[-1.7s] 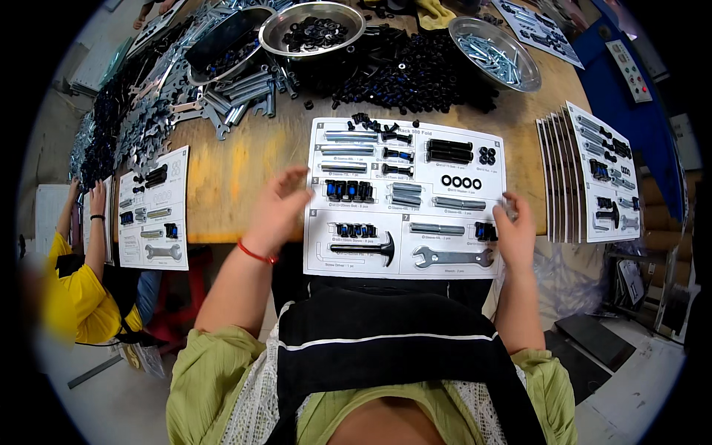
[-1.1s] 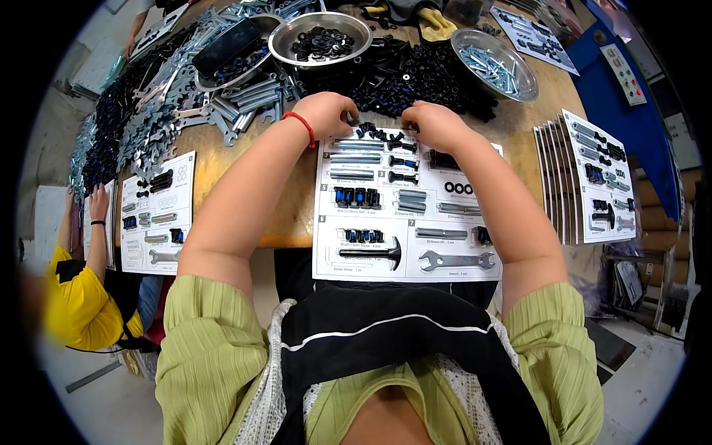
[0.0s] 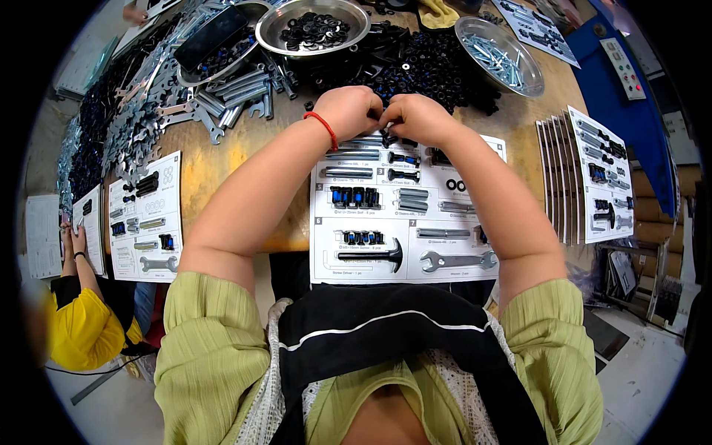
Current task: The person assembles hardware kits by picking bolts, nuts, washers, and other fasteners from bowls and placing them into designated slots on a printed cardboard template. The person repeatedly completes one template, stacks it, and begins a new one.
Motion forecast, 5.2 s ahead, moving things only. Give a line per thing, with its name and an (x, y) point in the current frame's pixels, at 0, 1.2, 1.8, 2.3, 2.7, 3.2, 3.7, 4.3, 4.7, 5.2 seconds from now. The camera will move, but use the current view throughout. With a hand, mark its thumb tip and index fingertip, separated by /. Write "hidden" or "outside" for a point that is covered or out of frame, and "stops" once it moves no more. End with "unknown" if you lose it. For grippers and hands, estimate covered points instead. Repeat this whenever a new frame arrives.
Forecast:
steel bowl of silver hex keys: (498, 58) (498, 58) (498, 58) (498, 58) (498, 58) (498, 58) (498, 58) (520, 82) (497, 70) (453, 42)
silver hex key: hidden hidden hidden hidden hidden (349, 230) (346, 251) (342, 273) stops
left hand: (374, 125)/(374, 116) (388, 141)/(381, 134) (382, 142)/(386, 122) (284, 170)/(278, 160) (301, 173)/(300, 157) (330, 219)/(335, 219) (319, 259)/(307, 261) (277, 205)/(272, 209) (277, 207)/(273, 214) (272, 208)/(265, 200)
right hand: (395, 131)/(383, 128) (408, 137)/(404, 130) (413, 134)/(413, 126) (501, 80)/(499, 75) (463, 80)/(464, 76) (358, 233)/(360, 218) (360, 269)/(366, 269) (532, 114)/(516, 115) (506, 102)/(502, 99) (489, 81)/(482, 81)

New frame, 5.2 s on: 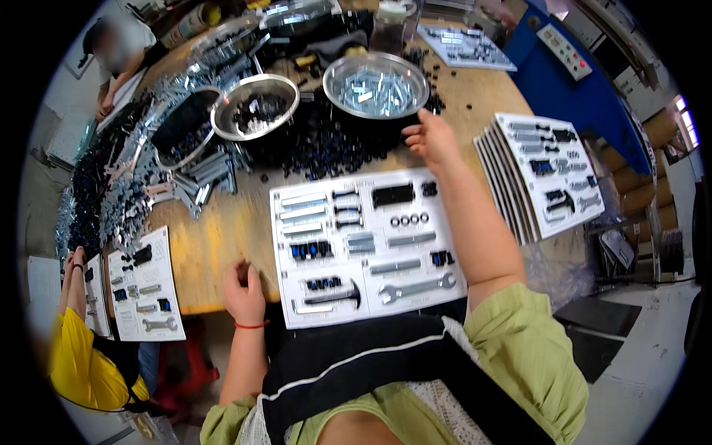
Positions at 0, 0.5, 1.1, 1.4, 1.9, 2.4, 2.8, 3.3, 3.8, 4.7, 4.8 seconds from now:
white hardware template card: (365, 245) (365, 251) (364, 256) (375, 254) (507, 190) (569, 146) (567, 148) (554, 149) (52, 275) stops
white hardware template card: (142, 289) (142, 289) (142, 289) (142, 289) (142, 289) (142, 289) (142, 289) (142, 289) (142, 289) (166, 290) (169, 290)
left hand: (254, 270)/(247, 264) (260, 253)/(268, 245) (269, 243)/(276, 235) (255, 244)/(272, 232) (387, 174)/(401, 161) (517, 161)/(510, 152) (520, 165)/(513, 158) (499, 175)/(495, 182) (163, 252)/(157, 250) (118, 318)/(124, 327) (119, 320)/(126, 329)
right hand: (420, 116)/(416, 117) (463, 246)/(461, 234) (470, 228)/(461, 214) (501, 218)/(490, 200) (589, 171)/(578, 163) (620, 158)/(610, 160) (612, 158)/(602, 161) (601, 151)/(601, 151) (527, 75)/(523, 58) (430, 156)/(429, 140) (416, 155)/(415, 140)

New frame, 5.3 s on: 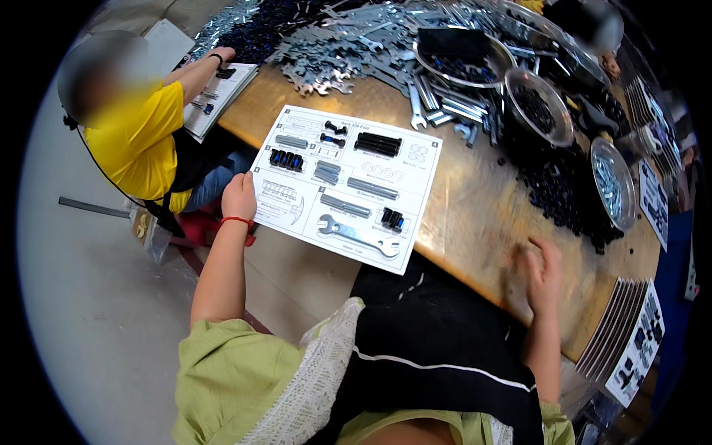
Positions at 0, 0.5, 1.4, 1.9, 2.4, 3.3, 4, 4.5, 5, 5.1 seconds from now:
white hardware template card: (343, 186) (353, 199) (366, 204) stops
silver metal pin: hidden hidden hidden hidden hidden hidden (296, 118) (313, 137) stops
black bolt with nut: (335, 128) (369, 143) (385, 141) (395, 144) (379, 137) (369, 143) stops
left hand: (249, 173)/(249, 185) (270, 175)/(270, 188) (344, 129)/(351, 123) (367, 133)/(368, 130) (339, 133)/(346, 121) (282, 60)/(281, 53) (290, 117)/(296, 110) (318, 130)/(320, 126) (295, 73)/(282, 75) (291, 76)/(282, 81)
right hand: (527, 254)/(532, 240) (439, 231)/(454, 221) (373, 147)/(376, 136) (385, 147)/(388, 141) (370, 154)/(377, 147) (494, 257)/(507, 239) (498, 279)/(505, 272) stops

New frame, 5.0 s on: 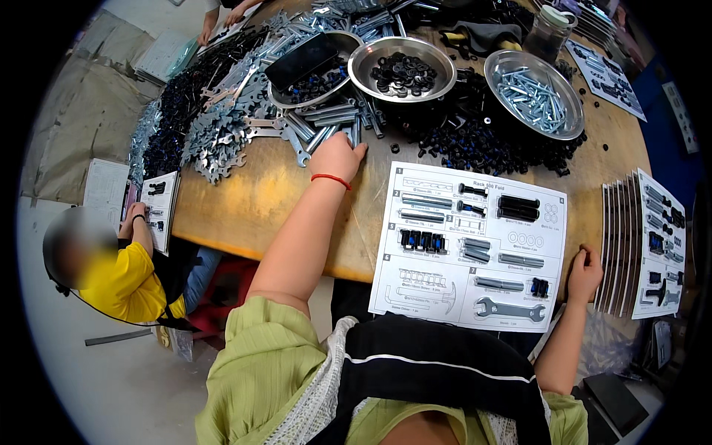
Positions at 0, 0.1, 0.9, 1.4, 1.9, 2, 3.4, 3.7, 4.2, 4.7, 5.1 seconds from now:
left hand: (364, 146)/(346, 151) (362, 149)/(348, 157) (408, 182)/(405, 173) (317, 82)/(311, 77) (337, 79)/(330, 73) (340, 182)/(337, 162) (350, 68)/(346, 62) (347, 65)/(346, 55) (349, 60)/(345, 59) (345, 66)/(339, 65) (340, 57)/(329, 53)

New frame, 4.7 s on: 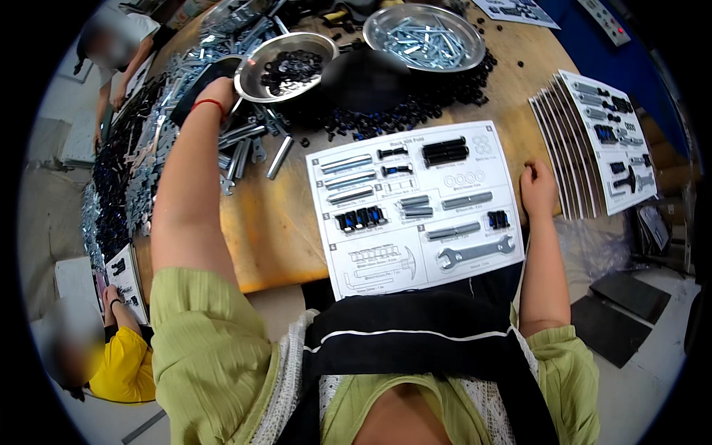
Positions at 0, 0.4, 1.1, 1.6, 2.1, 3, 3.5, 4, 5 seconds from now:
black bolt with nut: hidden hidden hidden hidden (378, 170) (406, 182) (397, 186) stops
left hand: (241, 92)/(237, 93) (234, 87)/(225, 86) (241, 98)/(235, 99) (333, 125)/(324, 115) (383, 174)/(379, 161) (398, 190)/(394, 184) (360, 139)/(353, 133) (366, 135)/(366, 131) (313, 163)/(313, 155)
right hand: (529, 168)/(528, 162) (530, 170)/(529, 165) (534, 169)/(533, 163) (432, 130)/(422, 93) (397, 172)/(394, 156) (413, 185)/(414, 180) (389, 134)/(400, 129) (399, 120)/(396, 114) (413, 134)/(414, 129)

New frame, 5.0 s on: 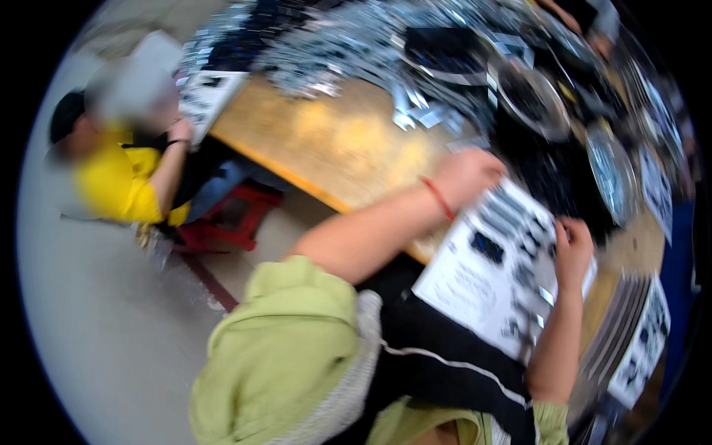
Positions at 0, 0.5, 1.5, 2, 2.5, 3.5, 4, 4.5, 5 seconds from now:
small black screw: hidden hidden hidden hidden hidden (509, 287) (482, 284) stops
left hand: (497, 180)/(497, 174) (457, 264)/(461, 261) (453, 280)/(466, 260) (509, 168)/(494, 154) (510, 163)/(508, 158) (513, 161)/(509, 157) (478, 274)/(478, 273) (476, 290)/(484, 285) (469, 290)/(486, 272)
right hand: (558, 225)/(560, 223) (471, 282)/(473, 282) (466, 291)/(478, 268) (529, 193)/(537, 194) (545, 197)/(542, 187) (510, 294)/(514, 284) (481, 292)/(488, 293) (492, 294)/(497, 284) (482, 296)/(488, 292)

